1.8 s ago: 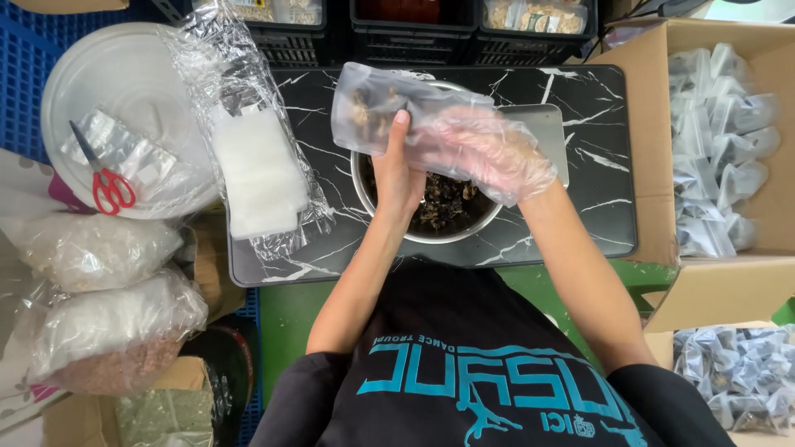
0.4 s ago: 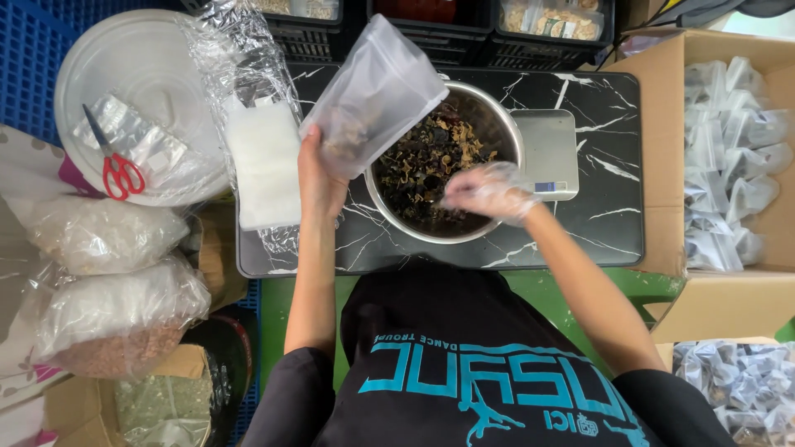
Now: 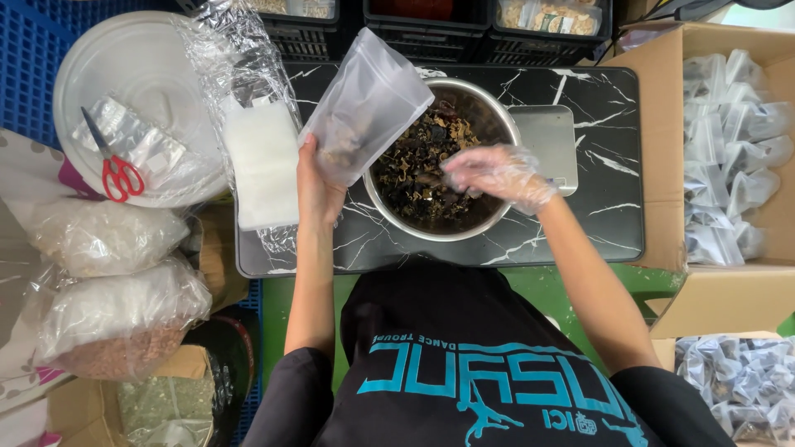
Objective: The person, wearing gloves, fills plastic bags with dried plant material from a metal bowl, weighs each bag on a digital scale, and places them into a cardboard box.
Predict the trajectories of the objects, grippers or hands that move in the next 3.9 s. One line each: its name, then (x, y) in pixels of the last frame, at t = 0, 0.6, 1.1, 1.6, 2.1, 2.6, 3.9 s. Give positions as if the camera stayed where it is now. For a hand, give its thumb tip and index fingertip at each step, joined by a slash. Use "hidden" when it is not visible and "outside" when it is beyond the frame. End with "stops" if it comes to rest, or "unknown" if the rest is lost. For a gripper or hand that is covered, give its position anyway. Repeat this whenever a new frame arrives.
translucent zip pouch: (365, 107) (388, 118) (412, 131) (417, 119) (419, 119) (420, 121) (433, 139)
handful of dark dried plant pieces: (455, 181) (466, 161) (493, 119) (550, 73) (521, 101) (507, 115) (439, 159)
left hand: (311, 133)/(328, 133) (328, 138)/(336, 142) (351, 127)/(356, 120) (353, 111)/(363, 127) (353, 115)/(360, 110) (355, 116)/(362, 109) (381, 94)/(379, 86)
right hand: (447, 176)/(438, 173) (468, 161)/(458, 153) (478, 131)/(482, 112) (567, 69)/(574, 68) (518, 108)/(526, 77) (505, 137)/(491, 101) (466, 159)/(455, 156)

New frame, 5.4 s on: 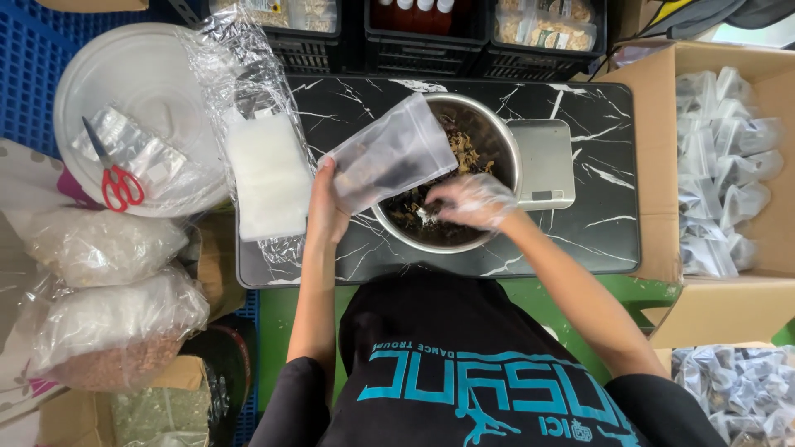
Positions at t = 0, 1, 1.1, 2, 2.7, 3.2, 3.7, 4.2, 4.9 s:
translucent zip pouch: (389, 154) (403, 169) (406, 169) (429, 175) (437, 184) stops
handful of brown dried plant pieces: (434, 209) (472, 148) (473, 148) (492, 151) (503, 160) (514, 160) (506, 139) (512, 159) (504, 171)
left hand: (331, 150)/(335, 152) (345, 161)/(348, 158) (349, 159)/(353, 158) (371, 161)/(384, 160) (379, 181)/(388, 167) (374, 176)/(389, 166) (381, 172)/(400, 167) (387, 170)/(404, 169) (384, 172)/(383, 162)
right hand: (442, 211)/(428, 205) (475, 149)/(460, 129) (476, 147)/(460, 129) (505, 121)/(501, 137) (490, 162)/(474, 152) (495, 171)/(486, 167) (482, 154)/(488, 127) (488, 165)/(485, 133) (507, 172)/(492, 160)

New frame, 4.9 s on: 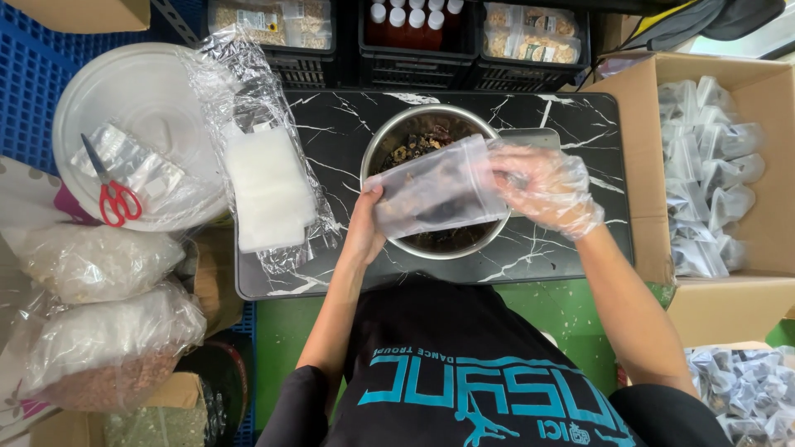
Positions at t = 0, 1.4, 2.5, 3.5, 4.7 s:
translucent zip pouch: (435, 189) (586, 140) (555, 140) (591, 130) (741, 120)
left hand: (380, 182)/(379, 172) (433, 177)/(446, 185) (418, 181)/(432, 192) (523, 176)/(515, 156) (749, 135)/(742, 91)
right hand: (500, 177)/(485, 166) (619, 132)/(608, 133) (604, 154)/(583, 139) (611, 133)/(608, 137) outside/(775, 99)

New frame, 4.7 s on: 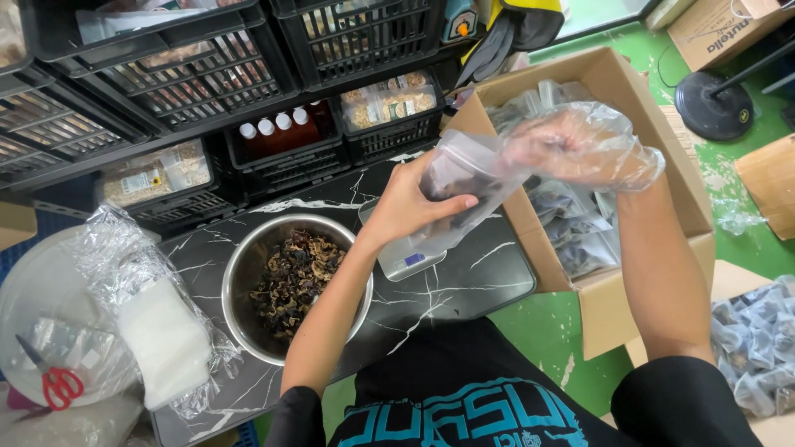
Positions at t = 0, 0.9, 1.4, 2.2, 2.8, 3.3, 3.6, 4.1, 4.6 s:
translucent zip pouch: (470, 184) (471, 202) (474, 199) (465, 222) (512, 244) (523, 248) (521, 250) (514, 248) (519, 238)
left hand: (474, 199)/(466, 156) (482, 220)/(467, 182) (467, 190)/(463, 180) (470, 185)/(468, 183) (528, 213)/(527, 205) (518, 205)/(517, 204) (509, 207)/(508, 211) (520, 209)/(521, 208) (538, 210)/(532, 213)
right hand: (515, 152)/(497, 152) (483, 181)/(474, 178) (522, 146)/(491, 149) (485, 190)/(490, 196) (520, 204)/(527, 196) (544, 194)/(541, 194) (555, 192)/(550, 197) (538, 213)/(539, 216) (526, 211)/(521, 207)

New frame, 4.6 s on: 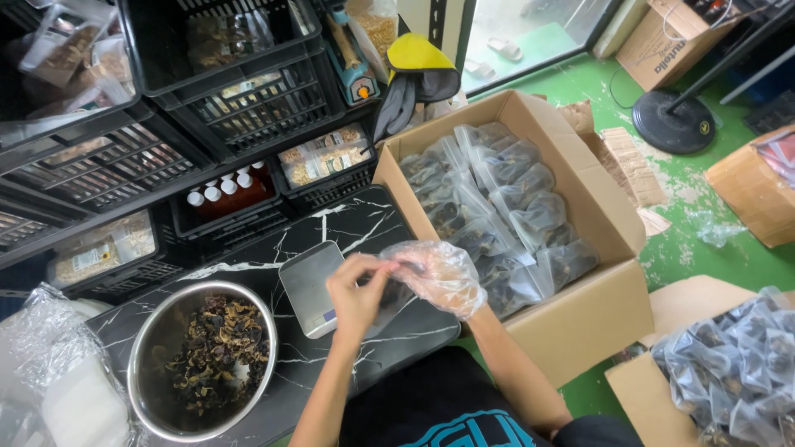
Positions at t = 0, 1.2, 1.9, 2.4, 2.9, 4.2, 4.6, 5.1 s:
translucent zip pouch: (391, 292) (539, 255) (550, 248) (545, 246) hidden hidden hidden hidden
translucent zip pouch: hidden hidden hidden hidden hidden (144, 385) (162, 370) (126, 397)
left hand: (400, 263)/(393, 267) (350, 258)/(346, 235) (341, 260)/(349, 249) (348, 272)/(356, 259) (192, 333)/(200, 319) (160, 407)/(160, 401) (182, 404)/(184, 403) (177, 403)/(168, 410)
right hand: (380, 266)/(379, 262) (524, 276)/(526, 263) (558, 224)/(576, 221) (533, 222)/(569, 216) (503, 207)/(503, 200) (156, 393)/(156, 373) (167, 377)/(168, 361) (168, 413)/(150, 396)

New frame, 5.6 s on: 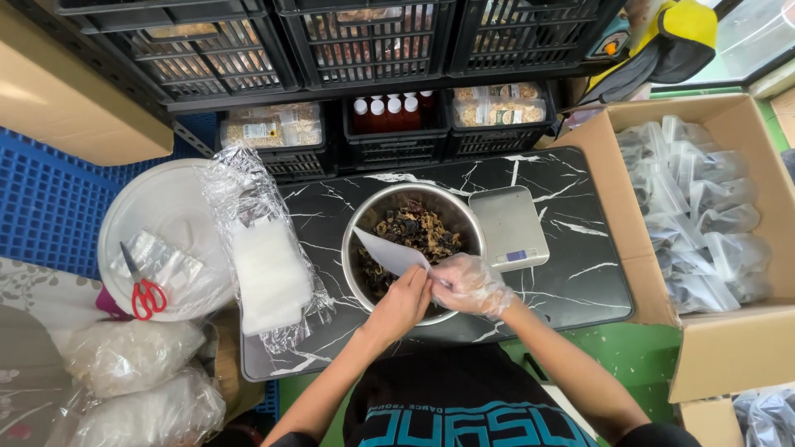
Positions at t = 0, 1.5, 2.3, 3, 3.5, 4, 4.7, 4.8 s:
translucent zip pouch: (394, 256) (388, 236) (428, 249) (435, 243) (423, 222) (367, 240) (367, 249) (368, 247)
left hand: (431, 282)/(424, 290) (425, 276)/(425, 275) (380, 230)/(376, 231) (381, 236)/(375, 231) (388, 246)/(367, 203) (395, 253)/(355, 211) (420, 267)/(395, 208) (427, 268)/(399, 207)
right hand: (429, 282)/(439, 295) (425, 257)/(421, 249) (450, 266)/(444, 263) (456, 263)/(449, 263) (449, 250)/(444, 252) (439, 242)/(437, 215) (439, 242)/(438, 208) (430, 247)/(426, 214)

